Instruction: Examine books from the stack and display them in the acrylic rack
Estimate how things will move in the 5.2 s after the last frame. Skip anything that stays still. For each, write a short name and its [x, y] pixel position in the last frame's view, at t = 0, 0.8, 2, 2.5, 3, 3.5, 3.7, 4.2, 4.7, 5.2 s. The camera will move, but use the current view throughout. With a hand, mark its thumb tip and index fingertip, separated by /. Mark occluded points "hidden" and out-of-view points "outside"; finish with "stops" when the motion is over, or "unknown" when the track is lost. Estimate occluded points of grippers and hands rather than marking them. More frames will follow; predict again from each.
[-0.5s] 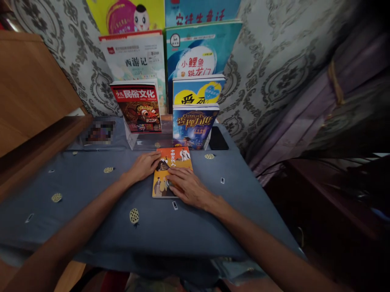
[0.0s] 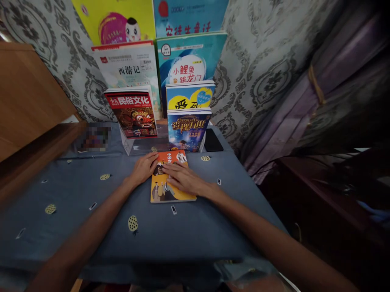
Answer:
orange illustrated book: [171, 175] [171, 176] [171, 175] [172, 176] [172, 176] [171, 175] [170, 178] [162, 191] [155, 179] [150, 176]
left hand: [157, 161]/[161, 156] [157, 161]/[161, 157] [157, 161]/[161, 157] [159, 169]/[164, 162] [165, 198]/[175, 191] [186, 206]/[195, 195] [182, 210]/[194, 200] unknown
right hand: [167, 179]/[158, 170] [178, 168]/[171, 160] [182, 193]/[176, 167] [178, 180]/[174, 161] [179, 174]/[174, 161] [180, 173]/[174, 162] [179, 176]/[175, 165] [182, 186]/[178, 181] [180, 188]/[176, 182] [177, 175]/[174, 181]

